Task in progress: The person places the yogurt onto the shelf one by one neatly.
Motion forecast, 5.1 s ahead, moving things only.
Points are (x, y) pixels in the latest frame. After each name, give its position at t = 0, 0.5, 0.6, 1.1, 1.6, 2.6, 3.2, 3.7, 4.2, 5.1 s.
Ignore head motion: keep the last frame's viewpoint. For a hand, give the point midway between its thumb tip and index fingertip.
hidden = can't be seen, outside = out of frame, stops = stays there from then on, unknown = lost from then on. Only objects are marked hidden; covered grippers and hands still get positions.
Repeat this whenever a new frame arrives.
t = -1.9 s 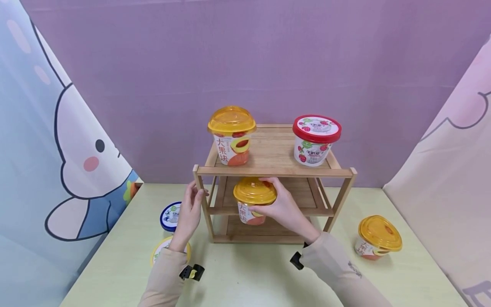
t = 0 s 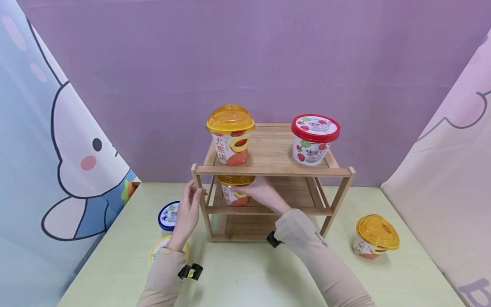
right hand: (234, 174) (235, 174) (236, 174) (251, 182) (268, 203) (342, 227) (365, 226) (368, 231) stops

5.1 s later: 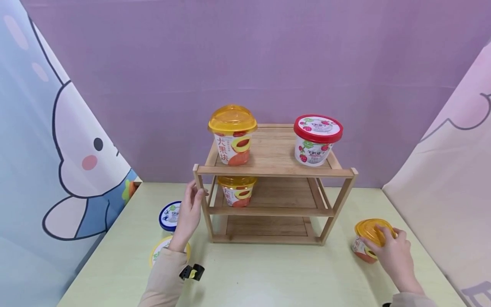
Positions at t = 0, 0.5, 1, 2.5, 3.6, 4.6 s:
peach yogurt cup with orange lid: (371, 239) (372, 240) (373, 240) (375, 231) (353, 218) (324, 206)
right hand: (369, 234) (369, 233) (373, 236) (378, 229) (355, 220) (324, 202)

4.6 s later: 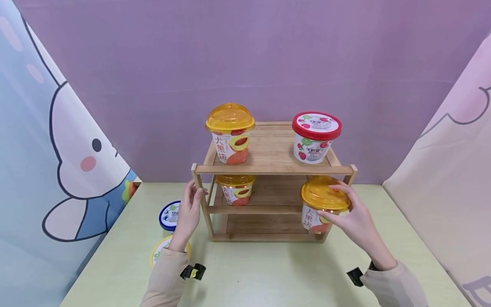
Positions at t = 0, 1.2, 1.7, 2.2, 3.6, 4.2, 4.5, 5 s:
peach yogurt cup with orange lid: (323, 204) (309, 191) (307, 189) stops
right hand: (323, 199) (312, 176) (310, 172) (308, 171) (315, 174) (329, 191) (343, 195) (356, 188)

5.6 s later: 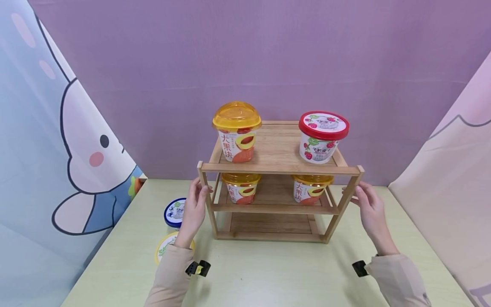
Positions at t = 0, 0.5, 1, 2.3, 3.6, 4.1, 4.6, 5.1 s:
left hand: (204, 182) (204, 181) (203, 183) (175, 231) (179, 254) (180, 251) (180, 250) (173, 243)

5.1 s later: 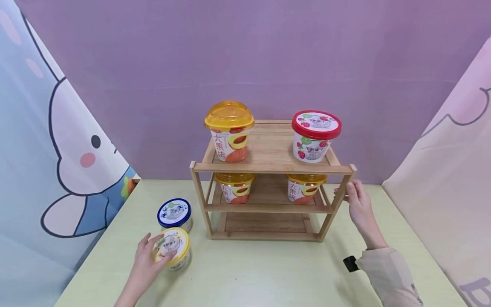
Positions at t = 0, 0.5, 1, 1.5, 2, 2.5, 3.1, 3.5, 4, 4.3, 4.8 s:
white yogurt cup with yellow-rimmed lid: (173, 247) (173, 248) (172, 248) (174, 248) (183, 245) (206, 243) (241, 240) (259, 239) (275, 236) (281, 233) (289, 228)
left hand: (167, 244) (173, 250) (174, 250) (175, 250) (184, 248) (207, 248) (242, 245) (262, 244) (278, 240) (285, 236) (292, 229)

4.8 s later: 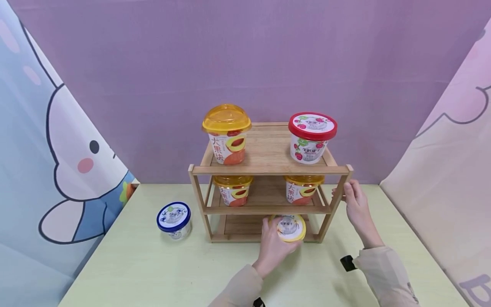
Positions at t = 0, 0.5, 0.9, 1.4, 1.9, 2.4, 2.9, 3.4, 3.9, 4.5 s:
white yogurt cup with yellow-rimmed lid: (288, 229) (293, 226) stops
left hand: (291, 230) (295, 222) (296, 218) (297, 215) (299, 214) (298, 214) (294, 215) (284, 225) (273, 240) (235, 240)

